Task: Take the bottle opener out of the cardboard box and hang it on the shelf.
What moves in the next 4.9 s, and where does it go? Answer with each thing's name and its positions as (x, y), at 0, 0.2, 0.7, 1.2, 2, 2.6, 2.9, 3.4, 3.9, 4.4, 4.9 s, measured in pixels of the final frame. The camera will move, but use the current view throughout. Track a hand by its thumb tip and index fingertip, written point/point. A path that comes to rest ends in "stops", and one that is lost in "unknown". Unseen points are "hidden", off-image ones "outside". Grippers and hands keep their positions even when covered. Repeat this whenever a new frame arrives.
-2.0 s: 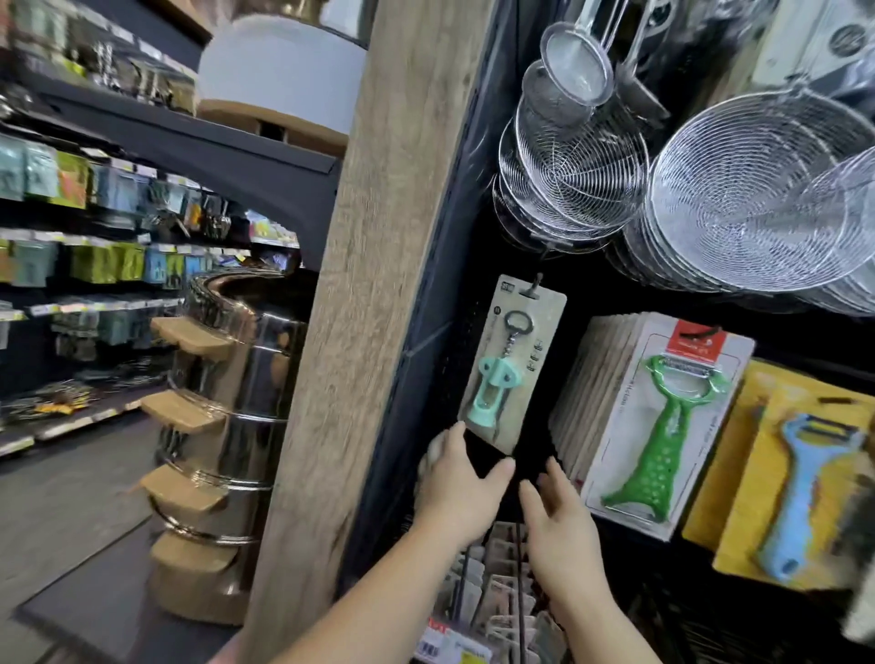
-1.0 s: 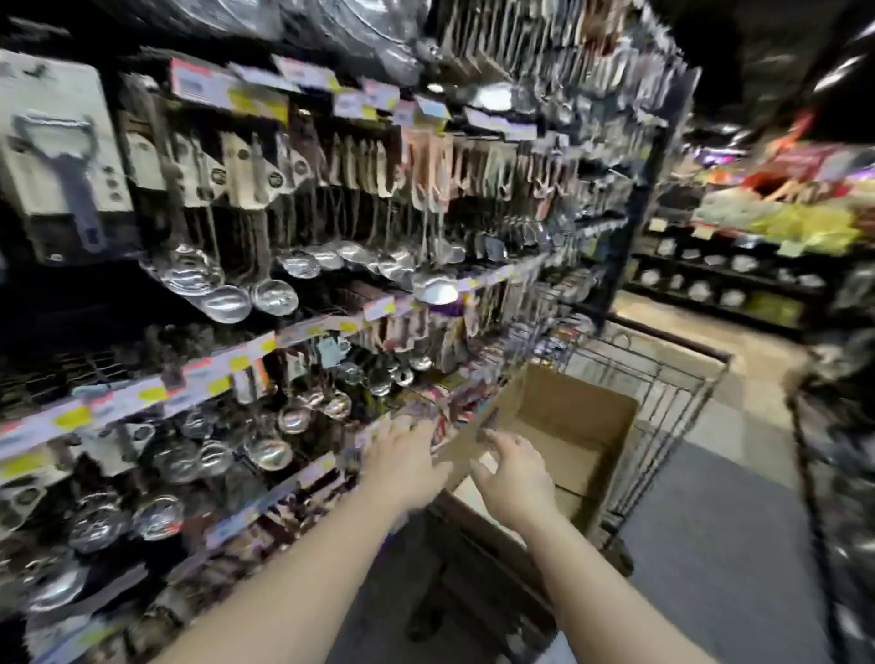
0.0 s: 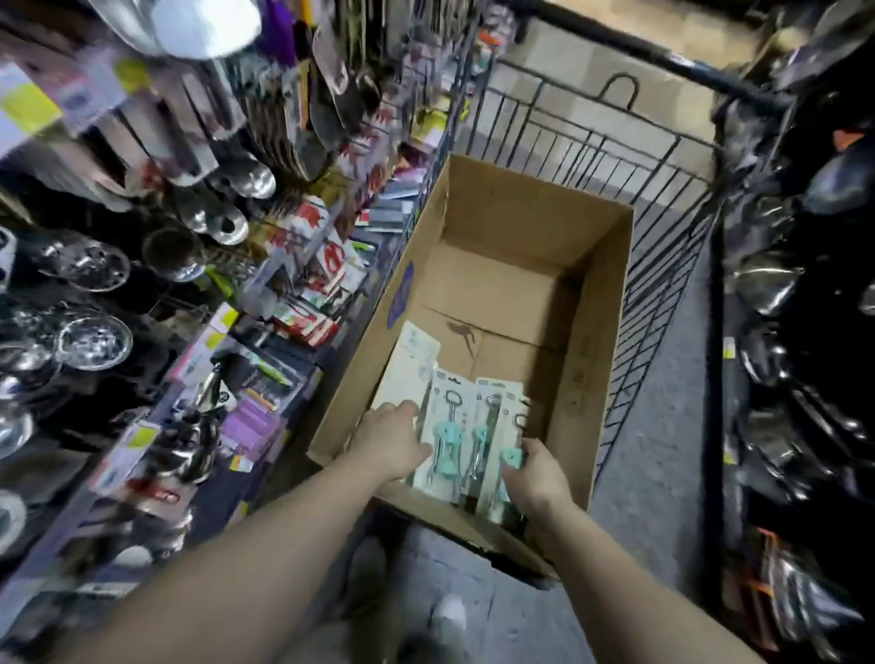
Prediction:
packaged mint-green corskcrew bottle opener: (446, 433) (446, 433) (447, 430) (449, 419) (349, 383) hidden hidden hidden hidden hidden hidden
packaged mint-green corkscrew bottle opener: (510, 456) (510, 456) (493, 450) (486, 436) (444, 366) hidden hidden hidden hidden hidden hidden
left hand: (430, 443)/(413, 409) (442, 441)/(415, 414) (455, 439)/(416, 422) (455, 426)/(434, 414) (370, 383)/(354, 373) unknown
right hand: (502, 460)/(520, 437) (506, 473)/(519, 456) (478, 457)/(515, 453) (474, 443)/(492, 442) (431, 380)/(441, 363) outside unknown

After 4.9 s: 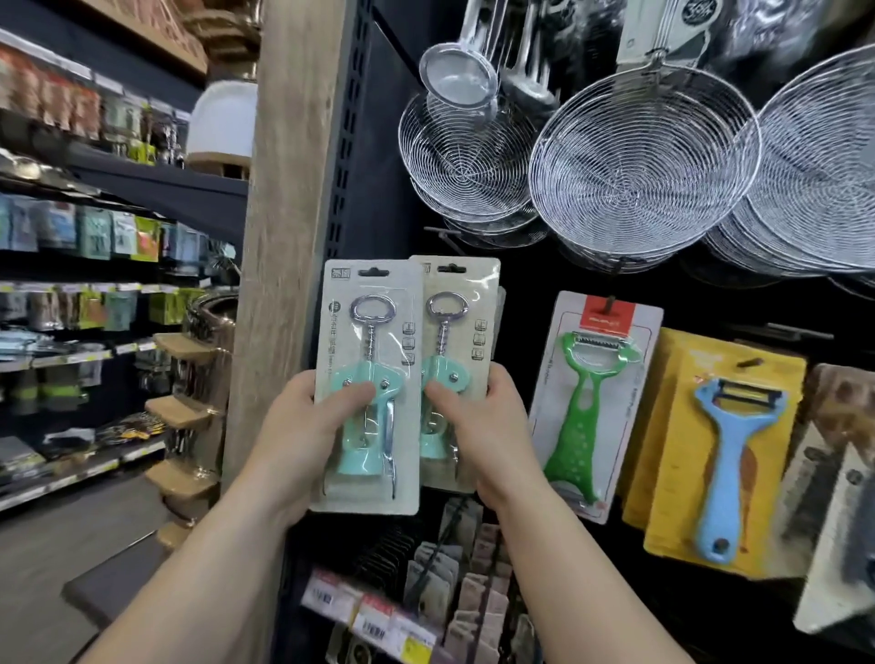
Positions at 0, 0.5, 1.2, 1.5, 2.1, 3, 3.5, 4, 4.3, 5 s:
packaged mint-green corskcrew bottle opener: (368, 386) (378, 378) (385, 385) (413, 371) (429, 369) (439, 354) (439, 354) hidden hidden hidden
packaged mint-green corkscrew bottle opener: (450, 372) (419, 354) (431, 336) (431, 336) hidden hidden hidden hidden hidden hidden
left hand: (373, 385)/(369, 375) (372, 381)/(369, 371) (381, 389)/(372, 377) (411, 376)/(403, 365) (429, 360)/(429, 358) (421, 446)/(389, 422) outside/(563, 630) unknown
right hand: (426, 384)/(446, 366) (420, 369)/(436, 356) (445, 376)/(480, 352) (404, 414)/(423, 382) (422, 392)/(440, 367) (426, 471)/(461, 441) outside unknown

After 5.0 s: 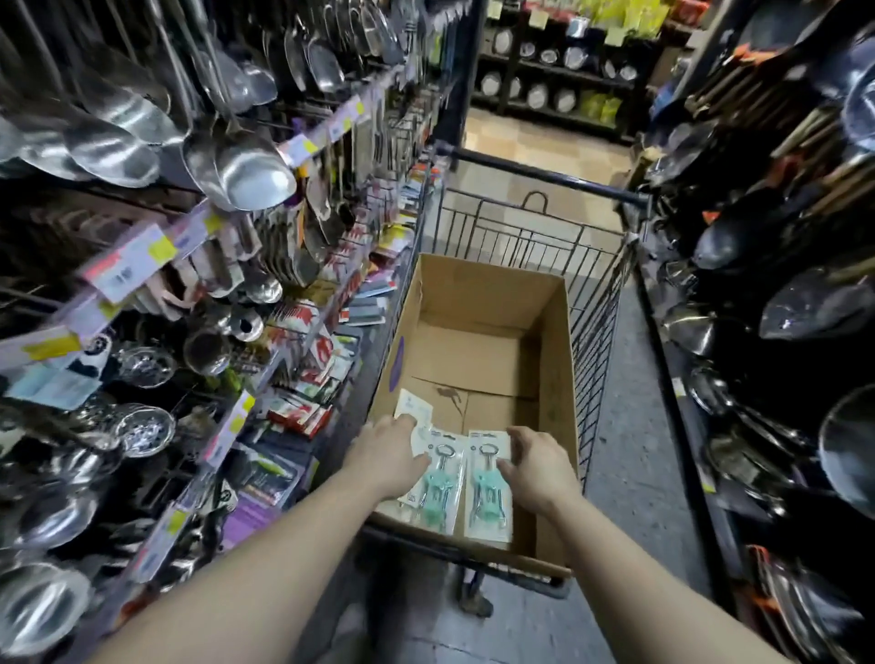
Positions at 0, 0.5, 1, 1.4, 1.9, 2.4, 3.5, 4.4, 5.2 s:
packaged mint-green corkscrew bottle opener: (410, 424) (410, 424) (410, 424) (440, 434) (461, 461) (479, 469) (423, 344) hidden hidden
packaged mint-green corkscrew bottle opener: hidden hidden hidden (404, 447) (407, 450) (422, 458) (356, 373) hidden hidden
left hand: (428, 453)/(410, 423) (434, 475)/(416, 455) (420, 467)/(384, 453) (441, 473)/(434, 457) (413, 467)/(381, 450) (432, 475)/(397, 468) (375, 389)/(353, 375) unknown
right hand: (497, 459)/(508, 426) (491, 483)/(505, 465) (490, 492)/(508, 474) (460, 446)/(453, 458) (481, 483)/(471, 468) (500, 486)/(493, 473) (439, 324)/(447, 339) unknown

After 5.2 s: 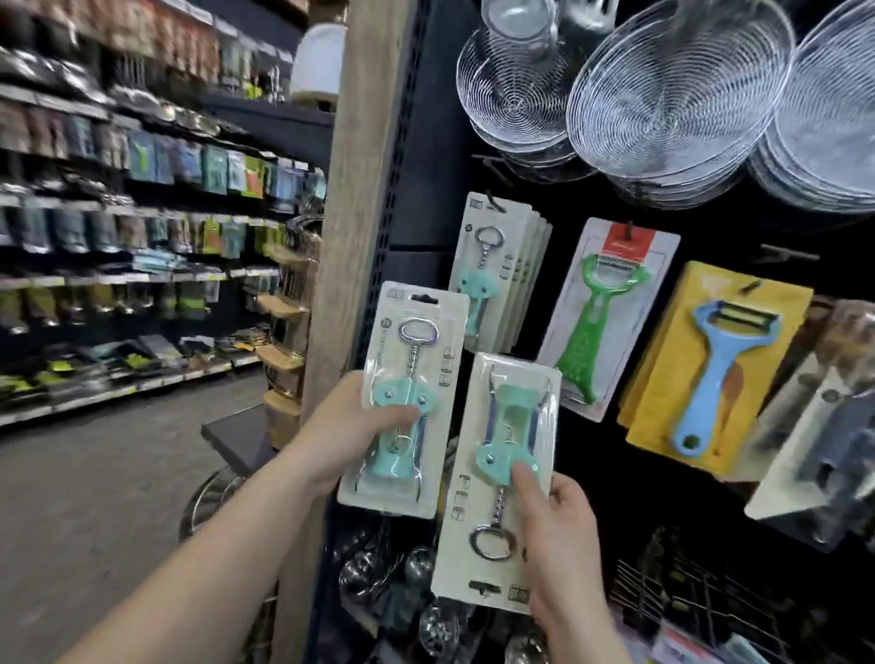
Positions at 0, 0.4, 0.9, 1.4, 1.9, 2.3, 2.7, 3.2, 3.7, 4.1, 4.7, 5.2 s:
packaged mint-green corkscrew bottle opener: (500, 479) (536, 437) (506, 397) (497, 397) (437, 425) (419, 439) (414, 385) (447, 326) (460, 281) (463, 281) (484, 277) (482, 275)
packaged mint-green corkscrew bottle opener: (405, 400) (458, 318) (459, 267) (453, 269) (445, 254) (445, 254) (445, 254) (445, 254) hidden hidden hidden hidden
left hand: (414, 414)/(413, 395) (458, 327)/(440, 303) (463, 281)/(457, 263) (463, 289)/(470, 272) (465, 353)/(480, 304) (411, 467)/(431, 426) (403, 409)/(404, 374) (445, 330)/(431, 311) (462, 274)/(459, 268) (461, 274)/(464, 274) (458, 329)/(445, 323) (519, 568)/(520, 526)
right hand: (509, 458)/(513, 471) (549, 415)/(556, 429) (515, 389)/(524, 397) (501, 384)/(510, 389) (434, 412)/(455, 412) (405, 431)/(424, 410) (454, 356)/(505, 318) (422, 375)/(437, 352) (448, 305)/(453, 293) (454, 301)/(453, 289) (455, 371)/(487, 357) (518, 593)/(559, 575)

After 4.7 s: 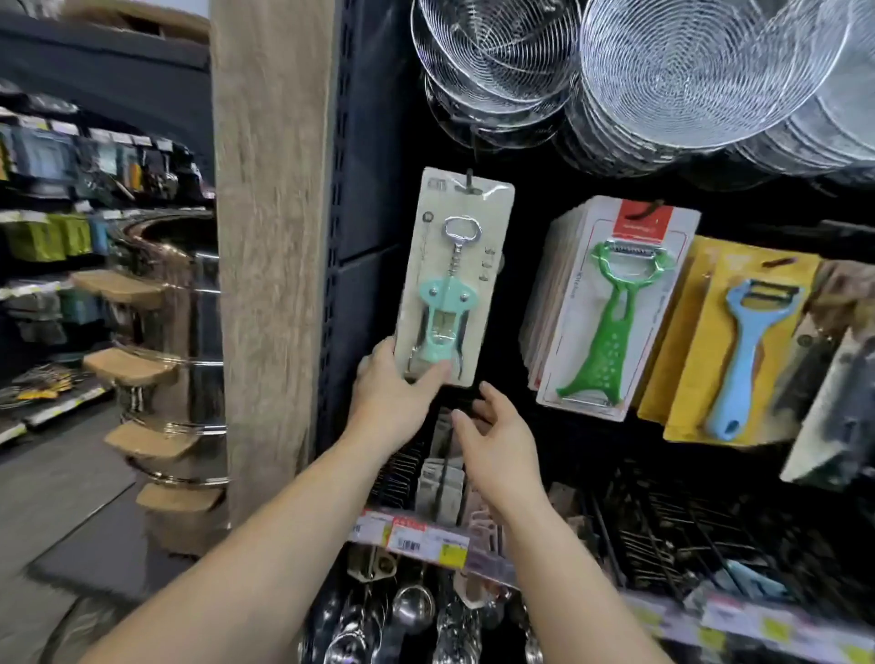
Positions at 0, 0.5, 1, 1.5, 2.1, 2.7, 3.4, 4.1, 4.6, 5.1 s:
left hand: (455, 357)/(413, 344) (589, 616)/(558, 558) outside unknown
right hand: (455, 409)/(480, 377) (592, 643)/(612, 595) outside unknown

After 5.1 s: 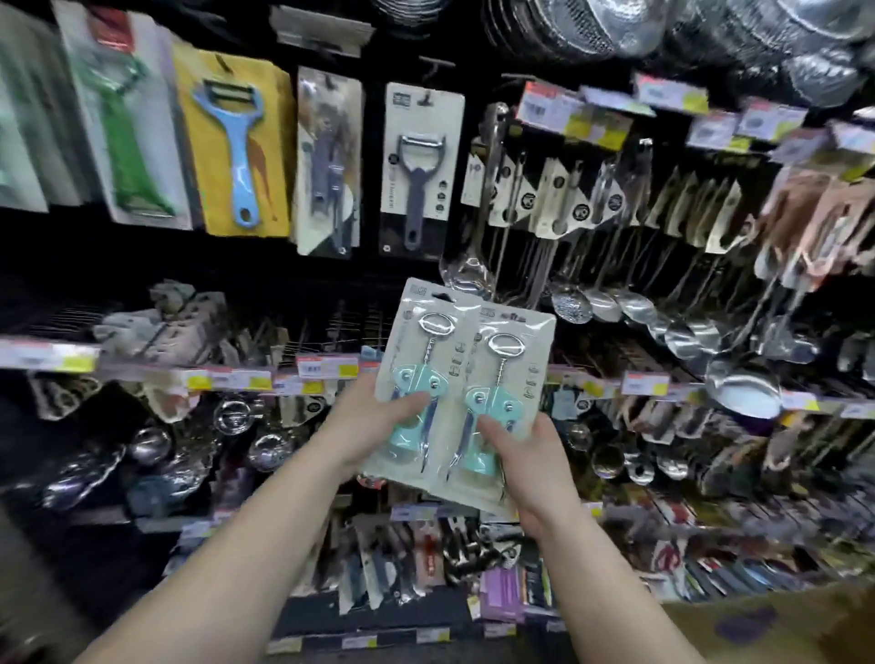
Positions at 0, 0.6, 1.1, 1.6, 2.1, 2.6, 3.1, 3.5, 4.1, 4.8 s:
packaged mint-green corkscrew bottle opener: (417, 383) outside outside outside outside outside outside outside outside outside
packaged mint-green corkscrew bottle opener: (495, 408) (1, 319) outside outside outside outside outside outside hidden hidden
left hand: (429, 395)/(421, 392) outside outside outside outside outside outside outside outside outside
right hand: (480, 419)/(487, 405) outside/(1, 325) outside outside outside outside outside outside/(30, 112) outside outside

